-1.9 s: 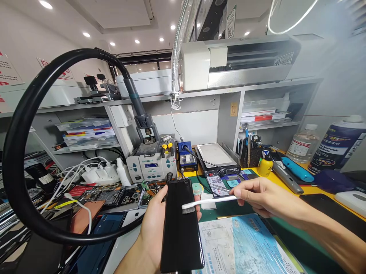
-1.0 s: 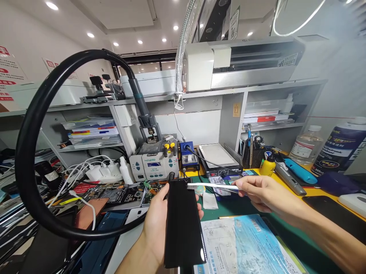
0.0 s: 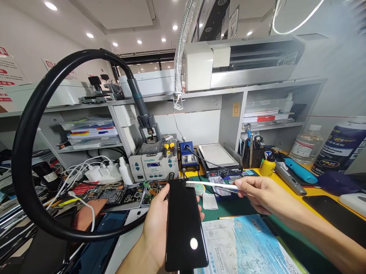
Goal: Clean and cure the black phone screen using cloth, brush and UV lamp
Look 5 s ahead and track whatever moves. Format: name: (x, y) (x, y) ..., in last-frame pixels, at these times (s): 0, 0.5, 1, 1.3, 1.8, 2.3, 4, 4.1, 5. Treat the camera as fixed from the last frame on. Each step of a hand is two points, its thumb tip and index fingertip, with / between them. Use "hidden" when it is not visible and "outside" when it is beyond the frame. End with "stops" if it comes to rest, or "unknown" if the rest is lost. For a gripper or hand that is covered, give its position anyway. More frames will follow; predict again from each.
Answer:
white toothbrush: (217, 185) (218, 196) (220, 221) (226, 220) (224, 220) (218, 191) (217, 192) (217, 184) (220, 181)
right hand: (235, 178)/(242, 195) (237, 185)/(247, 202) (238, 204)/(244, 215) (243, 198)/(249, 211) (240, 197)/(246, 210) (236, 182)/(242, 198) (238, 182)/(243, 200) (236, 178)/(237, 192) (238, 177)/(236, 188)

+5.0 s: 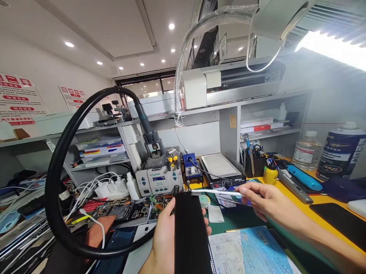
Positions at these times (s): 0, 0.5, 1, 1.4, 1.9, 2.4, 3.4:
white toothbrush: (222, 193) (231, 244) (222, 194) (223, 232) (227, 213) (243, 267) (223, 257)
right hand: (238, 188)/(238, 198) (243, 216)/(249, 226) (239, 187)/(240, 199) (240, 215)/(245, 223) (246, 199)/(249, 211) (251, 225)/(259, 237) (239, 231)/(242, 242)

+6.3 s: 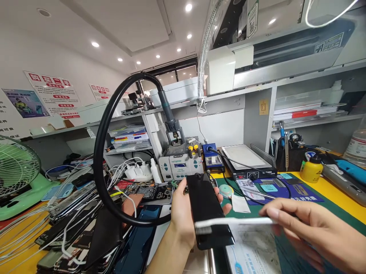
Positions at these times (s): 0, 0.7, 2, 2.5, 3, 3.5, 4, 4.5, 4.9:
black phone screen: (208, 210) (206, 210) (207, 210) (207, 210) (205, 209) (199, 205) (198, 204) (192, 212) (203, 227)
white toothbrush: hidden (238, 214) (237, 214) (247, 261) (239, 203) (246, 214) (269, 173) (266, 174) (259, 187)
left hand: (190, 178)/(211, 183) (192, 178)/(211, 184) (191, 178)/(211, 183) (193, 179)/(211, 183) (189, 177)/(211, 182) (185, 177)/(202, 178) (183, 176)/(202, 177) (180, 185)/(198, 184) (186, 194)/(203, 190)

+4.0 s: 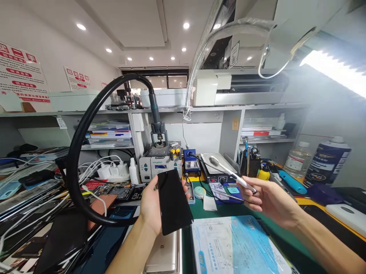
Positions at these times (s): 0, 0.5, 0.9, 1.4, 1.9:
black phone screen: (174, 201) (167, 209) (176, 220) (173, 226) (199, 226)
white toothbrush: (233, 174) (232, 177) (226, 188) (226, 190) (235, 196)
left hand: (163, 175)/(180, 176) (159, 183)/(176, 183) (164, 191)/(180, 188) (160, 192)/(179, 191) (186, 187)/(203, 191)
right hand: (242, 177)/(248, 188) (246, 174)/(244, 175) (239, 184)/(238, 181) (240, 182)/(239, 177) (242, 185)/(240, 194)

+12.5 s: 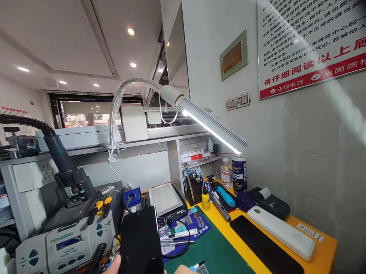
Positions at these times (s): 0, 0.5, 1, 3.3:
gray handheld rotary tool: (220, 207) (217, 201) (214, 194) outside

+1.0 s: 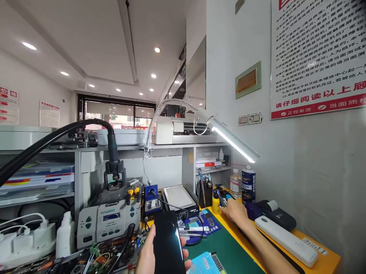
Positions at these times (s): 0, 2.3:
black phone screen: (168, 245) (161, 252)
gray handheld rotary tool: (223, 201) (178, 254)
left hand: (162, 220)/(183, 235) (158, 225)/(174, 223)
right hand: (223, 202)/(226, 199) (177, 232)/(177, 250)

